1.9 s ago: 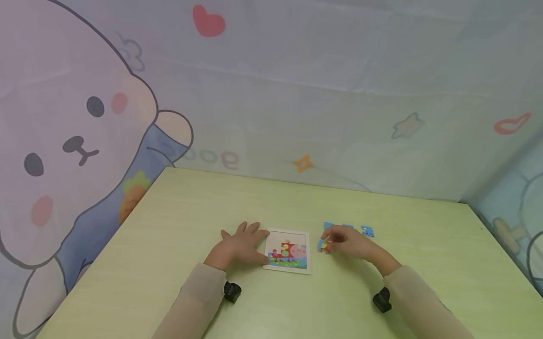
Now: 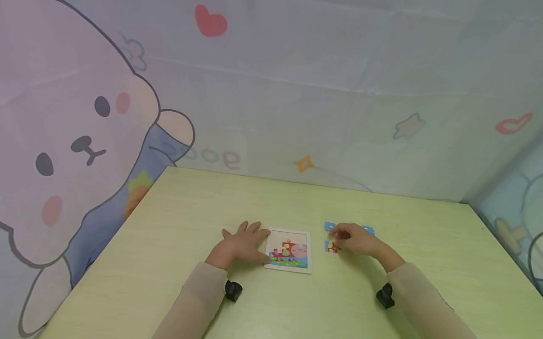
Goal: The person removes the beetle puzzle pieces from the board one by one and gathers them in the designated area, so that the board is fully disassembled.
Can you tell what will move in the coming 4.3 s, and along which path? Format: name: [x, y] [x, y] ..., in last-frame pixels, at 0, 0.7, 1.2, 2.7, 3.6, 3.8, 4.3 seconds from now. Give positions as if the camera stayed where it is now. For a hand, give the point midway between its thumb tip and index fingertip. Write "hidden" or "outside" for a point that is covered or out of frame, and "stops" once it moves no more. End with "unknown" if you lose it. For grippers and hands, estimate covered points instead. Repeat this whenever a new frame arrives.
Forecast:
right hand: [326, 235] [311, 229] [295, 231] [285, 243] [284, 243] [284, 242] [286, 238]

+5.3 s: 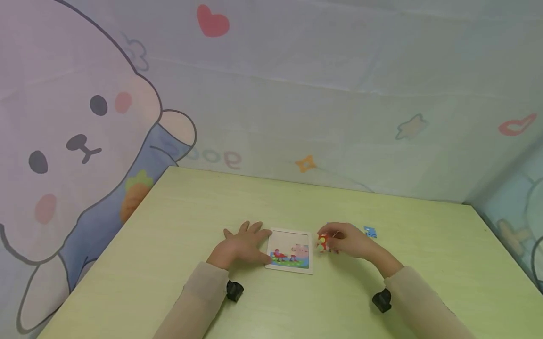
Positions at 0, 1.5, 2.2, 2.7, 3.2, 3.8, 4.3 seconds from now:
red and yellow puzzle piece: [323, 242] [354, 248] stops
right hand: [318, 234] [346, 241] [347, 238] [342, 226] [322, 228] [303, 234] [297, 241]

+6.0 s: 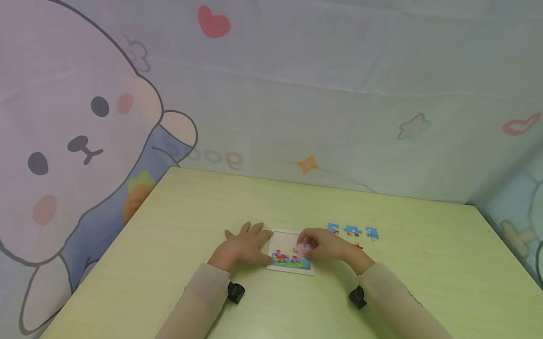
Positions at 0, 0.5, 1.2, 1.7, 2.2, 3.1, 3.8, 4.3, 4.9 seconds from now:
pink puzzle piece: [303, 250] [303, 249] [302, 249] [303, 249] [311, 246] [358, 246] [378, 253] stops
right hand: [298, 245] [299, 243] [299, 244] [299, 243] [308, 240] [350, 240] [368, 246] stops

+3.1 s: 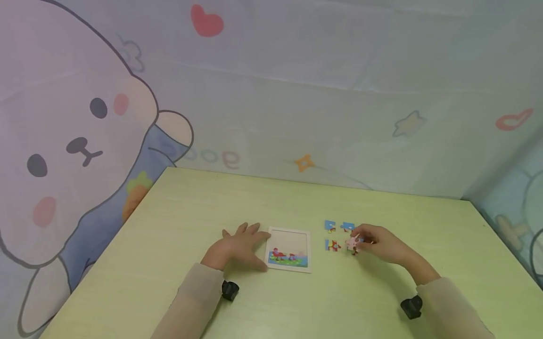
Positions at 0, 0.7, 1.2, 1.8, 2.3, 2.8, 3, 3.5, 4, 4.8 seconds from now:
pink puzzle piece: [355, 243] [375, 249] stops
right hand: [347, 237] [365, 243] [365, 243] [366, 243] [365, 238] [345, 230] [333, 231] [303, 233] [280, 240] [273, 250]

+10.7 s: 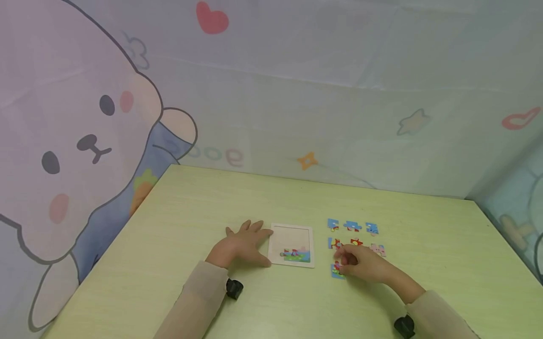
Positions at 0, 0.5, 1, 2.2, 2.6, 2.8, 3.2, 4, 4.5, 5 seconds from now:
green and purple edge puzzle piece: [291, 255] [291, 255] [291, 255] [288, 255] [288, 255] [288, 255] [288, 254] [289, 255] [290, 253] [304, 255]
right hand: [330, 259] [323, 247] [307, 244] [288, 247] [288, 249] [287, 249] [287, 250] [288, 246] [290, 244] [303, 245]

